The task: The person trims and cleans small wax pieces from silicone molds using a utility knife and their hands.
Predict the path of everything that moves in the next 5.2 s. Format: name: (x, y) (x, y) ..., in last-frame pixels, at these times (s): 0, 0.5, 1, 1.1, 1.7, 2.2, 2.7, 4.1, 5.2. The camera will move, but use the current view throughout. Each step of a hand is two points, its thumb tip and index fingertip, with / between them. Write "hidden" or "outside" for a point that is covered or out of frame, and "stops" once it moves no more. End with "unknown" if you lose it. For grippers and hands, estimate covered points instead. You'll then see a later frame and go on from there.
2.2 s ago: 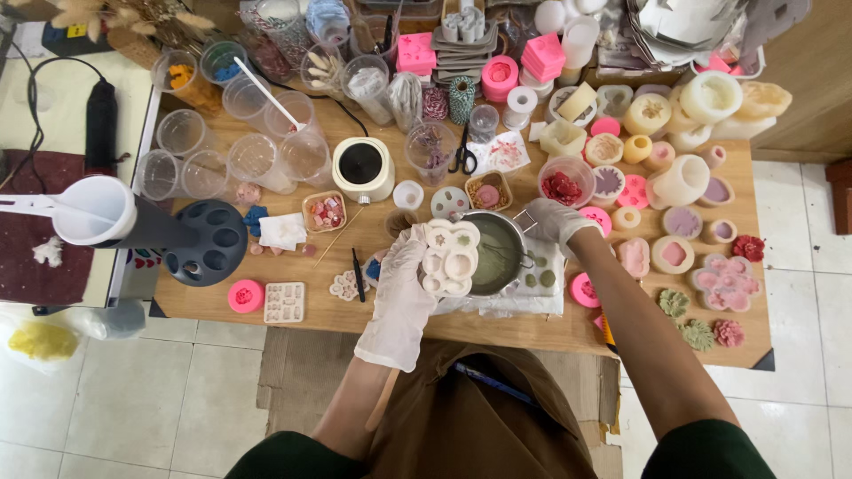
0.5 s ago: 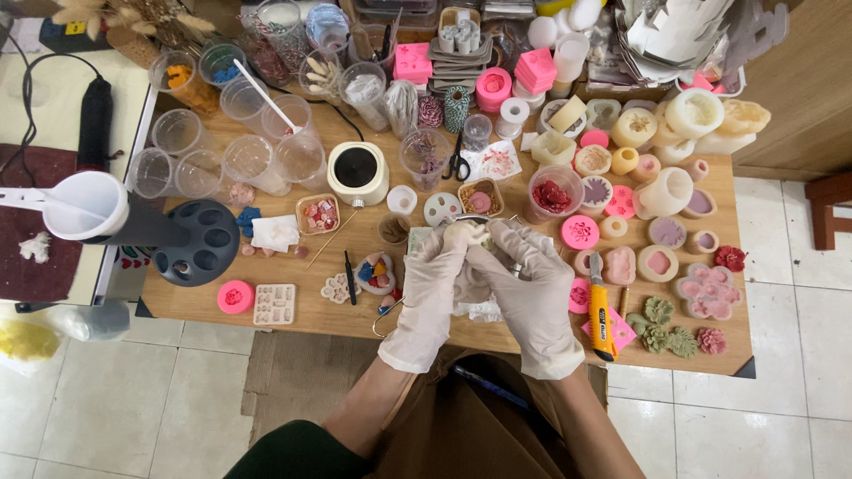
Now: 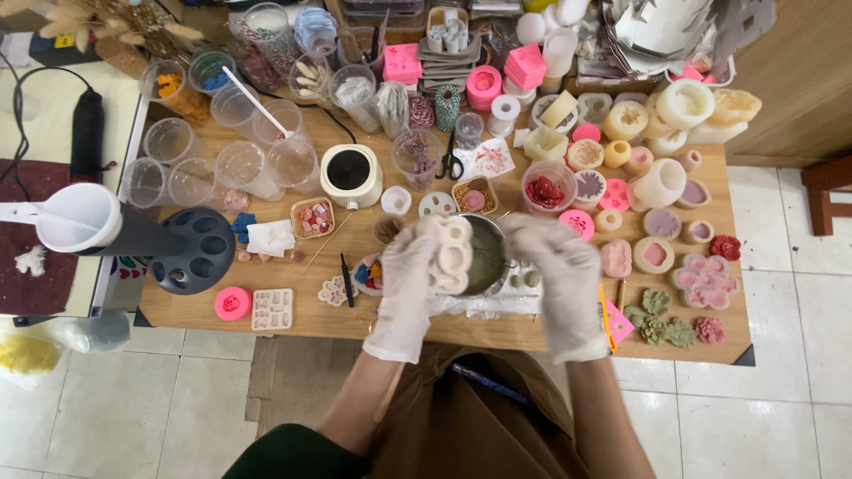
white silicone flower mold: (450, 255) (395, 268) (396, 271) (395, 274) (408, 286) (405, 291) (392, 286) (282, 270) (282, 270)
clear mold with green wax leaves: (524, 274) (524, 274) (524, 274) (524, 274) (524, 274) (512, 261) (506, 271) stops
left hand: (435, 225)/(440, 221) (369, 246)/(380, 243) (369, 249)/(379, 248) (367, 253)/(377, 247) (377, 264)/(389, 258) (372, 276)/(380, 258) (356, 272)/(372, 261) (349, 227)/(403, 220) (269, 217)/(311, 213)
right hand: (520, 241)/(513, 238) (536, 264)/(533, 261) (554, 256)/(546, 266) (560, 260)/(545, 251) (558, 249)/(541, 246) (512, 254)/(514, 227) (511, 248)/(513, 234) (391, 262)/(372, 239) (543, 281)/(568, 257)

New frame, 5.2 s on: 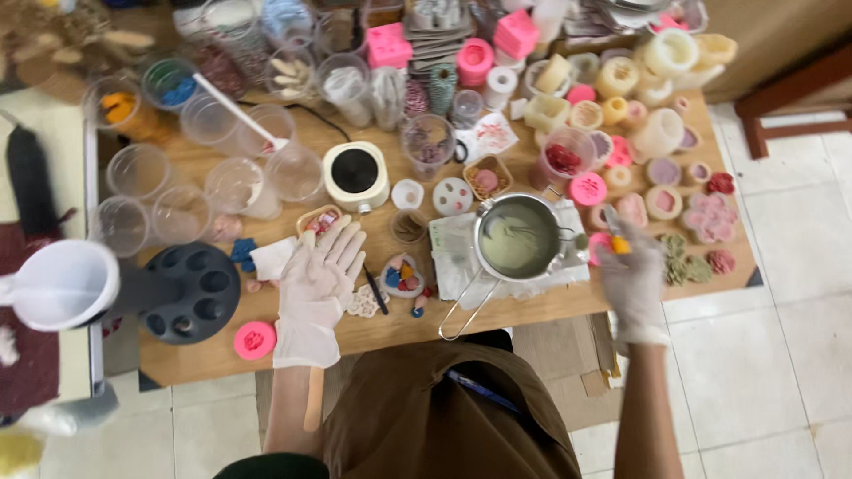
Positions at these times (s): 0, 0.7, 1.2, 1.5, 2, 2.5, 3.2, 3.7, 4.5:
metal melting pot with wire handle: (518, 237) (518, 237) (518, 237) (518, 237) (525, 237) (391, 188) (345, 147) stops
left hand: (303, 235)/(343, 222) (379, 219)/(419, 212) (355, 235)/(371, 231) (270, 223)/(299, 219) (491, 298)/(497, 308) (364, 251)/(382, 269) (322, 223)/(316, 210) (214, 173)/(200, 138) (223, 151)/(224, 146)
right hand: (596, 244)/(615, 217) (612, 222)/(611, 220) (444, 282)/(441, 246) (490, 271)/(488, 250) (619, 261)/(608, 252) (606, 267)/(597, 256) (584, 267)/(575, 254) (526, 254)/(522, 241) (270, 166)/(260, 143)

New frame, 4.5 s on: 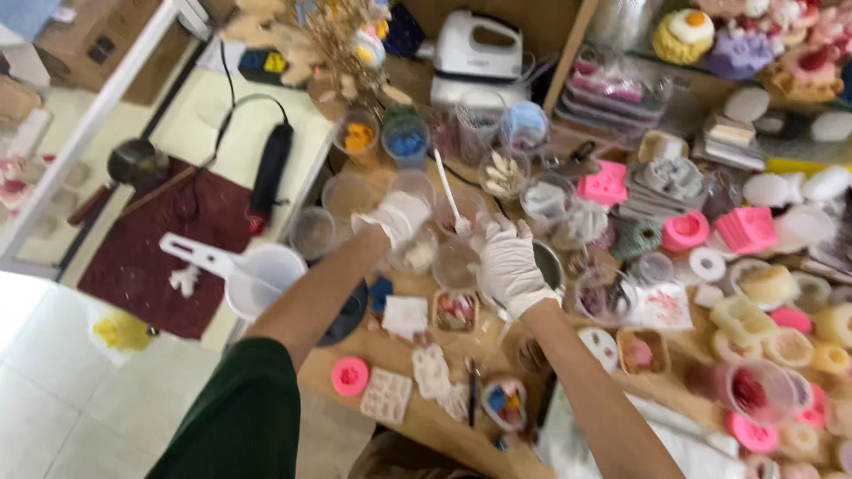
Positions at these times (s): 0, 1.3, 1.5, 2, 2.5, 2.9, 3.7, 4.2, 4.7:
left hand: (423, 212)/(425, 207) (437, 237)/(425, 224) (434, 265)/(429, 229) (493, 322)/(475, 276) (632, 430)/(639, 377) (670, 471)/(681, 420) outside outside outside
right hand: (471, 267)/(474, 243) (484, 250)/(483, 234) (525, 286)/(543, 272) (667, 438)/(671, 423) outside outside outside outside outside

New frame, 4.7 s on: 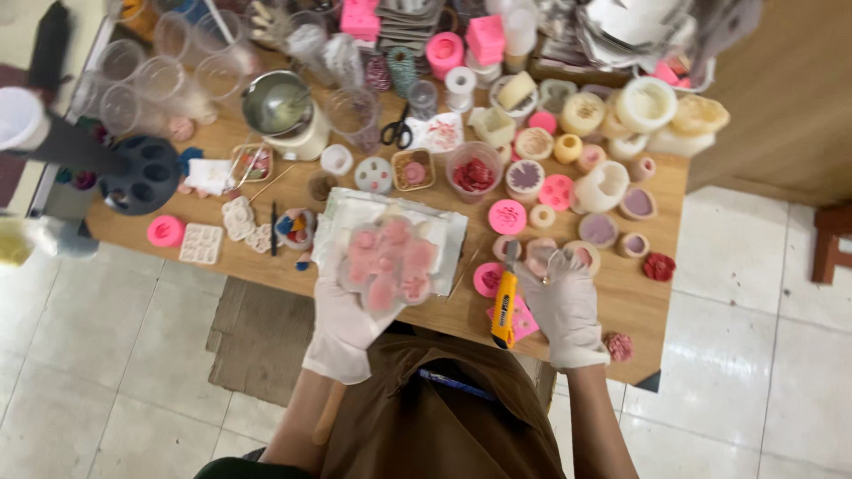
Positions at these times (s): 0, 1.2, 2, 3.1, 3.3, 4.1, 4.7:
clear mold with pink wax flowers: (389, 263) (359, 223) (355, 215) stops
yellow utility knife: (506, 298) (486, 266) (402, 234) (380, 217) (372, 216) (385, 233) (437, 235)
plastic cup with white spoon and pink scraps: (220, 35) (220, 35) (220, 35) outside outside (266, 179) (289, 181)
left hand: (337, 240)/(374, 231) (352, 191)/(354, 191) (134, 110)/(115, 88) (216, 10)/(217, 9) (148, 33)/(143, 8) (258, 200)/(258, 197) (288, 207)/(286, 198)
right hand: (515, 271)/(540, 250) (487, 278)/(493, 248) (393, 236)/(401, 220) (369, 210)/(377, 207) (359, 207)/(367, 203) (365, 221)/(375, 215) (410, 245)/(432, 227)

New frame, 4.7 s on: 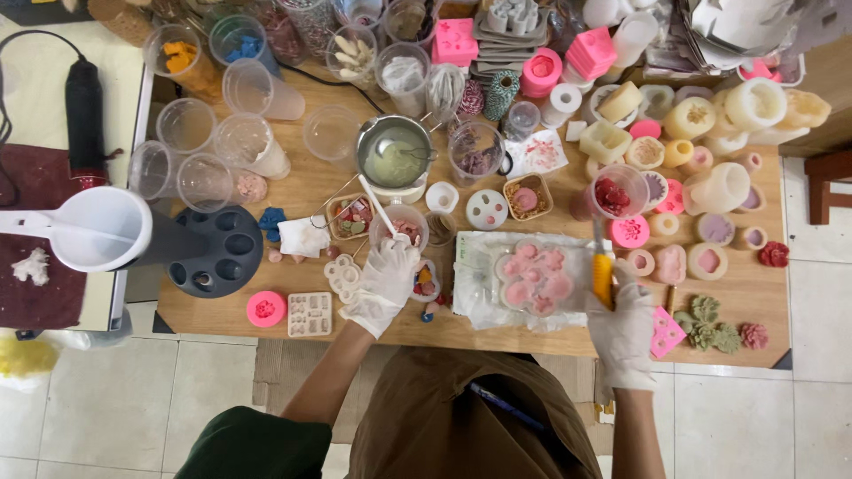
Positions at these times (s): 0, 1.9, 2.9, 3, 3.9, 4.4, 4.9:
clear mold with pink wax flowers: (535, 278) (535, 278) (535, 278) (535, 278) (553, 269) (551, 263) (548, 262)
yellow utility knife: (602, 273) (574, 258) (574, 258) (574, 258) (578, 245) (571, 239) (570, 236)
plastic cup with white spoon and pink scraps: (398, 232) (397, 214) stops
left hand: (417, 264)/(413, 255) (404, 418)/(399, 418) (416, 297)/(400, 268) (420, 298)/(411, 265) (551, 296)/(545, 229) (549, 292)/(543, 226) (547, 290)/(540, 220)
right hand: (590, 290)/(605, 267) (749, 343)/(744, 328) (623, 317)/(627, 297) (652, 303)/(640, 282) (561, 300)/(601, 252) (552, 295)/(595, 241) (535, 301)/(589, 236)

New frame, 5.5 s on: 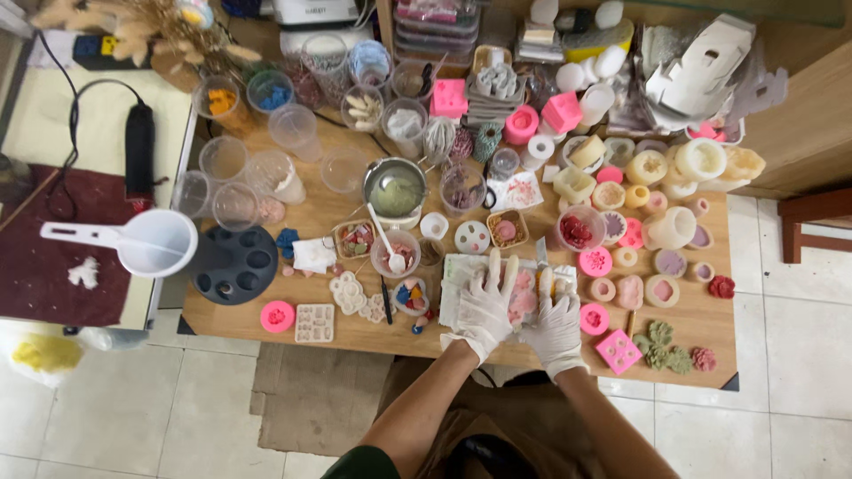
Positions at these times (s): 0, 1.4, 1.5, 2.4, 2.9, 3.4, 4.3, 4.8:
clear mold with pink wax flowers: (519, 293) (510, 300) (510, 289) (503, 290) (505, 296) (519, 309) stops
yellow utility knife: (542, 279) (575, 284) (582, 284) (538, 309) (536, 300) (548, 291) (569, 298) (461, 308)
left hand: (517, 319)/(512, 257) (526, 332)/(475, 272) (514, 323)/(473, 266) (512, 317)/(475, 264) (511, 317)/(476, 265) (529, 294)/(525, 281) (394, 256)/(391, 252) (448, 268)/(469, 242)
right hand: (516, 322)/(550, 270) (576, 321)/(587, 289) (585, 333)/(595, 298) (545, 346)/(556, 316) (545, 334)/(554, 304) (555, 323)/(558, 293) (577, 335)/(580, 305) (456, 343)/(468, 322)

